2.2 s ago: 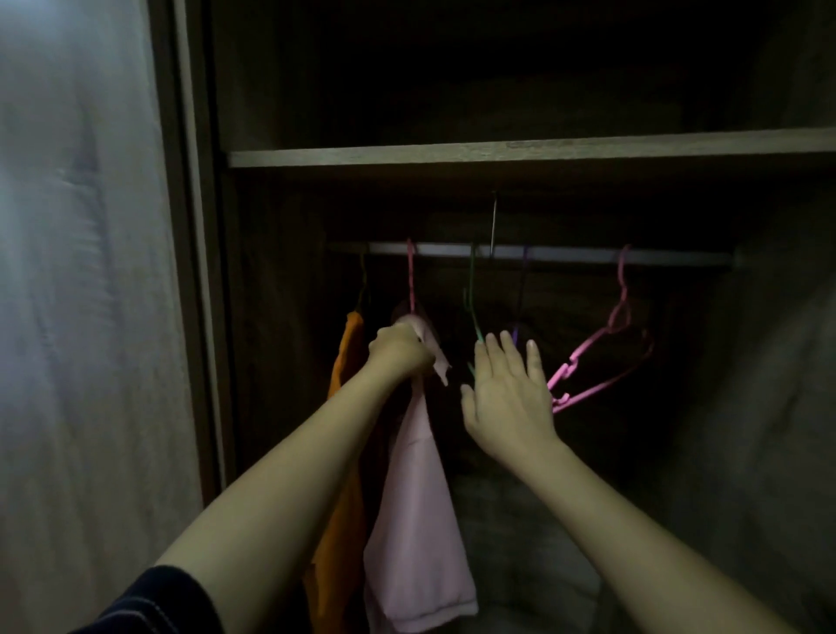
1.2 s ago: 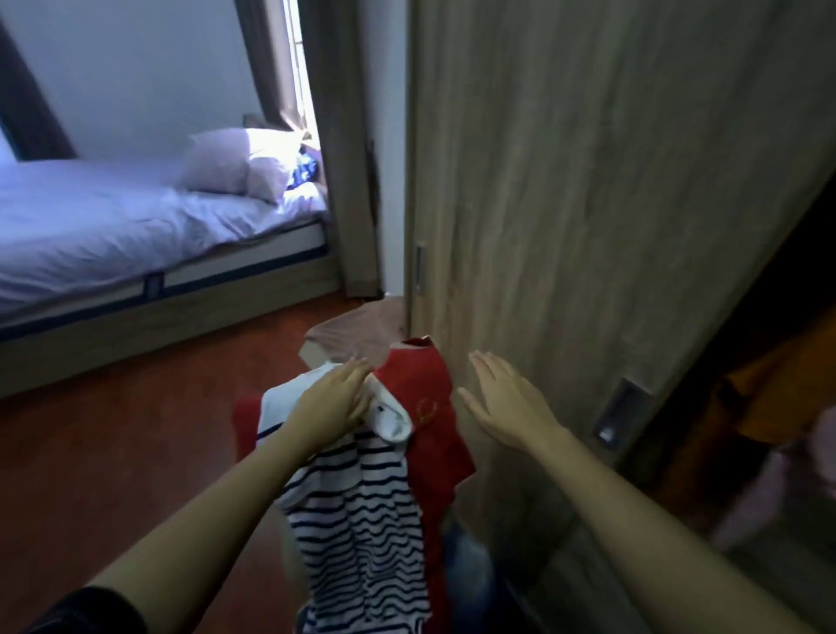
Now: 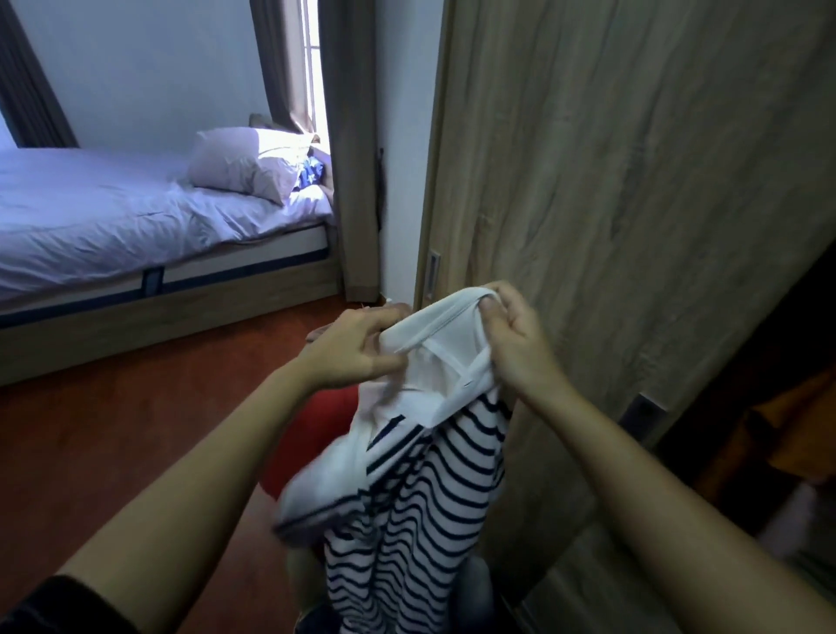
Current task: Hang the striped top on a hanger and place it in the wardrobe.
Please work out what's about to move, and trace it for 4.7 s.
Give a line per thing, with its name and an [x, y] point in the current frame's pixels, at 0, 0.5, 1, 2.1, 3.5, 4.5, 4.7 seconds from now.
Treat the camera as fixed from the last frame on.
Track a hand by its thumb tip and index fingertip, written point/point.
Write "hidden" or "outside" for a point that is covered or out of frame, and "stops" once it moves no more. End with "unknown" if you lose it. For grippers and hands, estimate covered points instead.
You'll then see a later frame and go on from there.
white and navy striped polo top: [405, 471] [742, 514] outside outside outside outside outside
left hand: [417, 359]/[413, 347] [517, 400]/[533, 389] outside outside outside outside outside
right hand: [486, 293]/[470, 304] outside outside outside outside outside outside

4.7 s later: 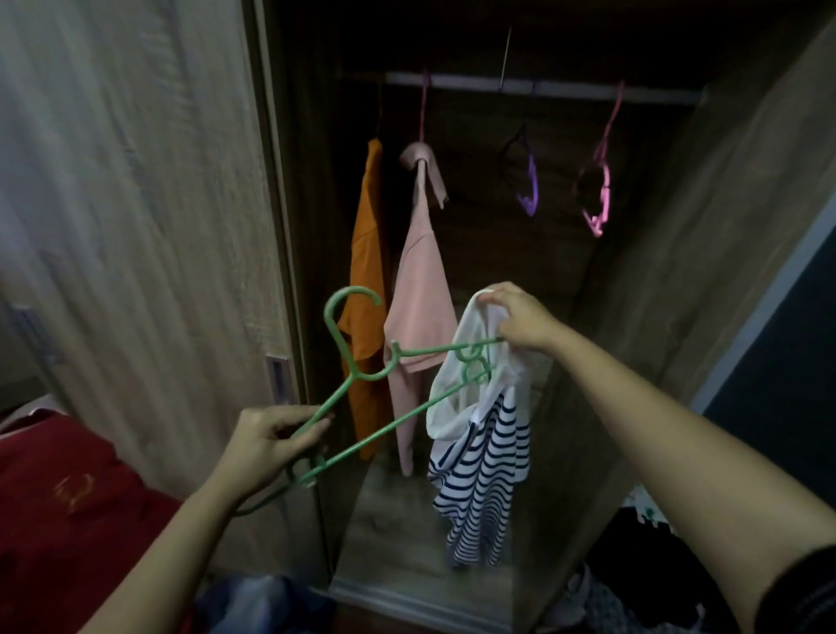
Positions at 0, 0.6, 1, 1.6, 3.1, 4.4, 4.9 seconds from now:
white and navy striped polo top: [481, 431] [461, 477] [510, 489] [489, 511] [457, 441] [468, 374] [481, 271]
green plastic hanger: [379, 392] [399, 346] [448, 324] [486, 374] [490, 262] [497, 219] [482, 155]
pink collared top: [418, 294] [418, 294] [418, 294] [418, 294] [418, 294] [412, 292] [420, 276]
left hand: [327, 422]/[337, 411] [339, 361]/[323, 330] [419, 471]/[413, 422] [417, 370]/[416, 352] [327, 285]/[322, 303] [417, 225]/[404, 202] [416, 199]/[398, 164]
right hand: [504, 317]/[478, 295] [434, 300]/[463, 323] [492, 268]/[519, 296] [517, 349]/[543, 376] [599, 291]/[596, 290] [464, 246]/[477, 239] [466, 196]/[471, 160]

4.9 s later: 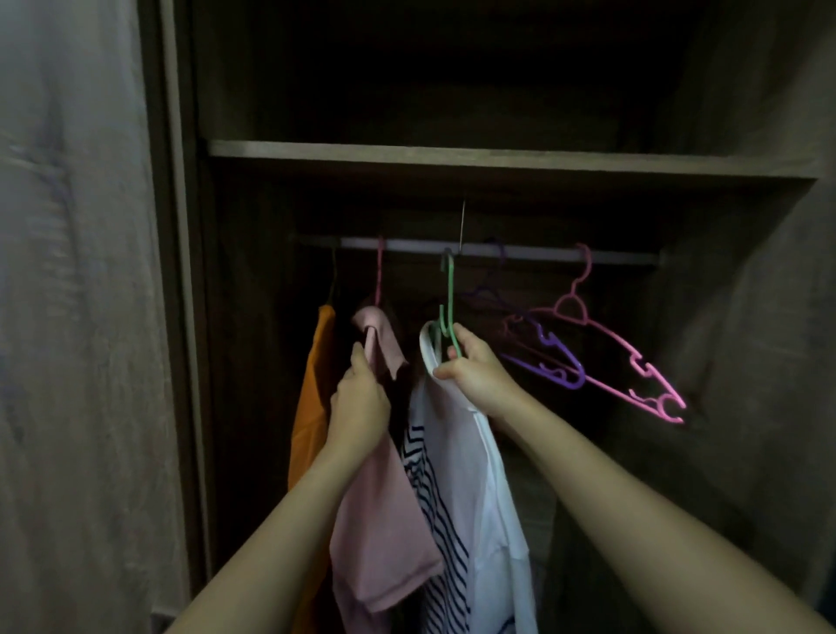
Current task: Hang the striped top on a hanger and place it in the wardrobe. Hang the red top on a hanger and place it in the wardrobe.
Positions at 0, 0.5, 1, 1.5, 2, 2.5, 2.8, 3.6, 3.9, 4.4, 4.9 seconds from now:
white and navy striped polo top: [464, 503] [445, 471] [450, 473] [449, 506] stops
green plastic hanger: [449, 327] [420, 285] [432, 300] [429, 306] stops
pink collared top: [379, 497] [385, 489] [390, 493] [264, 531] stops
left hand: [374, 376]/[352, 335] [384, 371]/[371, 325] [382, 375]/[364, 334] [200, 475]/[197, 432] outside outside outside outside outside outside outside
right hand: [434, 370]/[436, 326] [414, 309]/[409, 306] [427, 317]/[429, 313] [242, 394]/[222, 361] outside outside outside outside outside outside/[141, 575] [353, 576]/[324, 529]

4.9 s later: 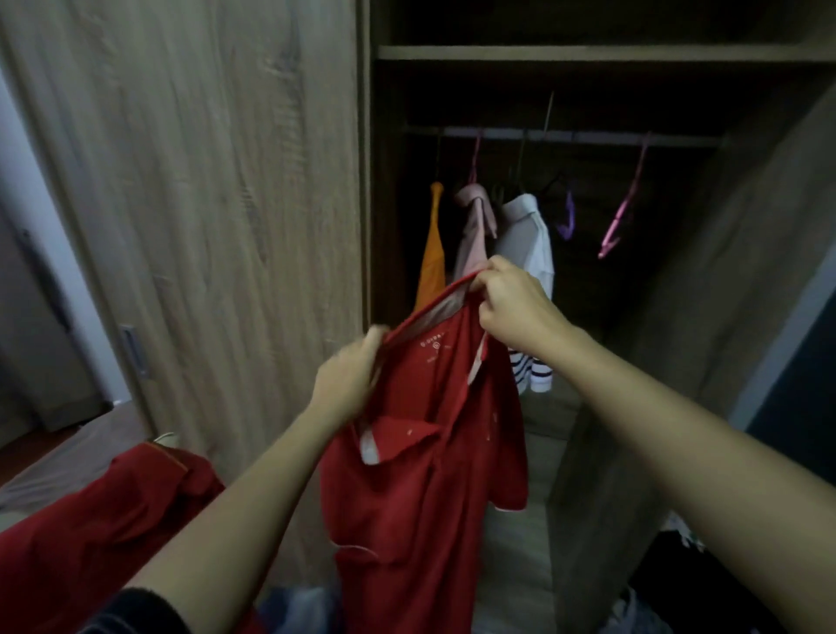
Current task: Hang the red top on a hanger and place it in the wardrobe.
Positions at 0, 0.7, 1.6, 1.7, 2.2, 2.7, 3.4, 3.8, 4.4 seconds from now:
red polo with white trim and gold deer logo: [425, 471] [472, 446] [621, 408] [623, 399] [626, 350] [608, 367] [526, 422] [505, 439] [489, 502]
purple plastic hanger: [566, 212] [566, 212] [566, 212] [566, 212] [569, 188] [561, 200] [469, 326] [453, 368] [444, 353]
left hand: [387, 355]/[382, 337] [370, 327]/[387, 325] [552, 222]/[555, 219] [571, 197]/[566, 191] [563, 194]/[555, 196] [547, 199]/[537, 194] [406, 334]/[410, 331] [395, 376]/[400, 366] [394, 380]/[390, 354]
right hand: [492, 297]/[472, 283] [578, 344]/[543, 344] [622, 290]/[598, 288] [634, 284]/[610, 281] [643, 271]/[614, 264] [625, 283]/[598, 276] [579, 307]/[562, 300] [548, 325]/[526, 301] [462, 328]/[499, 331]

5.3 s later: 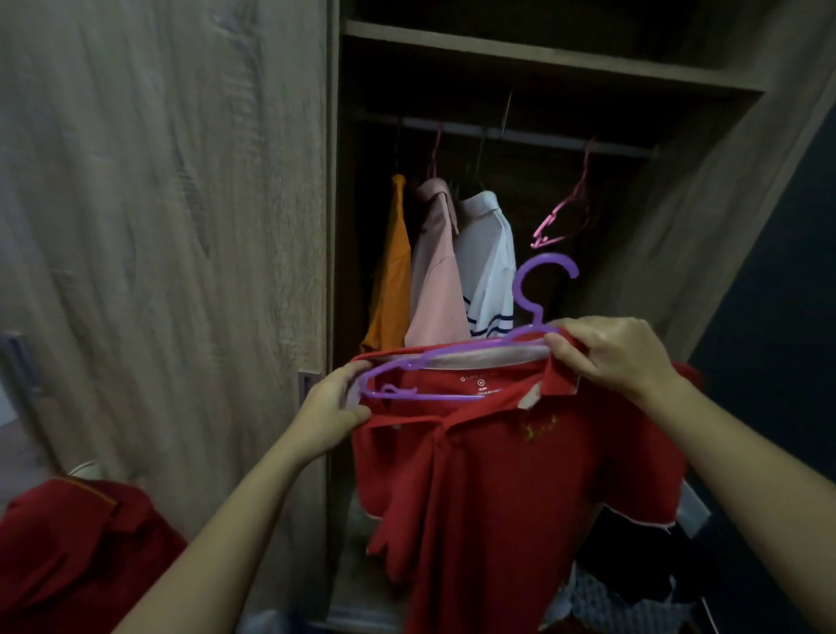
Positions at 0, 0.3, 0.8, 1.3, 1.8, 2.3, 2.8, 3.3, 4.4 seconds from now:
red polo with white trim and gold deer logo: [503, 484] [470, 494] [455, 477] [414, 455] [424, 433] [402, 436] [395, 435] [405, 447] [491, 424]
purple plastic hanger: [516, 353] [470, 340] [486, 327] [456, 275] [456, 255] [449, 259] [420, 258] [439, 282] [544, 294]
left hand: [368, 413]/[373, 364] [387, 379]/[380, 326] [407, 340]/[385, 307] [353, 276]/[351, 246] [329, 278]/[308, 266] [304, 266]/[293, 281] [282, 272]/[291, 273] [328, 297]/[325, 301] [502, 316]/[495, 308]
right hand: [553, 330]/[552, 330] [488, 330]/[523, 343] [514, 301]/[543, 327] [547, 288]/[549, 283] [557, 279]/[554, 278] [545, 293]/[548, 286] [566, 328]/[568, 299] [501, 297]/[496, 295] [569, 283]/[572, 256]

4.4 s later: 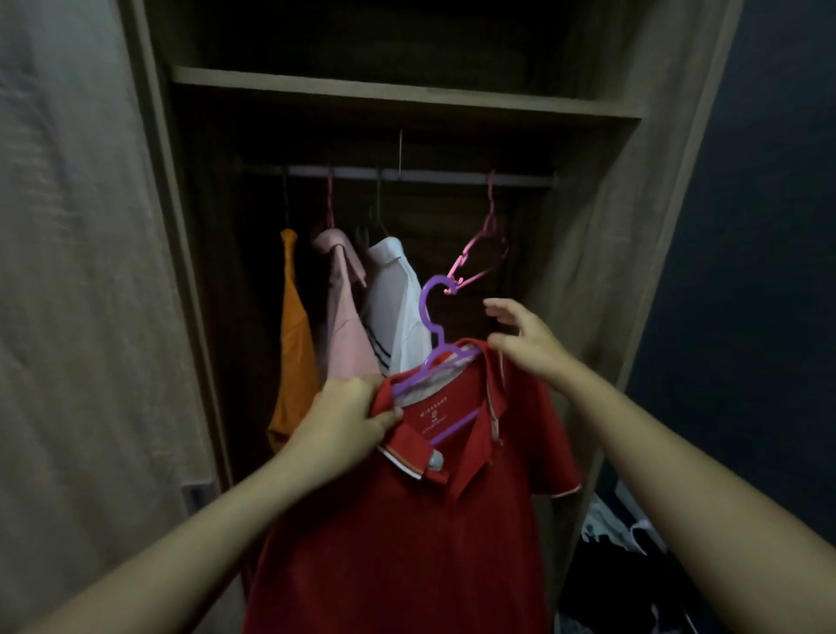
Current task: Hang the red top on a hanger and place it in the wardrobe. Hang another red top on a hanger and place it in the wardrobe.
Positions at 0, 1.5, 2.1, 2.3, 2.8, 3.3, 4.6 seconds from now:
red polo with white trim and gold deer logo: [425, 510] [456, 347] [473, 353] [481, 347] [463, 348] stops
purple plastic hanger: [441, 373] [438, 170] [443, 196] [440, 205] [440, 205] hidden hidden
bright pink plastic hanger: [477, 258] [515, 238] [513, 246] [517, 248] [506, 250] stops
left hand: [405, 397]/[398, 385] [444, 204]/[435, 199] [465, 248]/[439, 228] [474, 271]/[447, 235] [425, 252]/[407, 238] [98, 499]/[68, 475] outside
right hand: [484, 334]/[484, 303] [519, 267]/[527, 239] [522, 273]/[524, 253] [526, 277]/[527, 260] [483, 293]/[489, 257] [141, 480]/[129, 431] outside

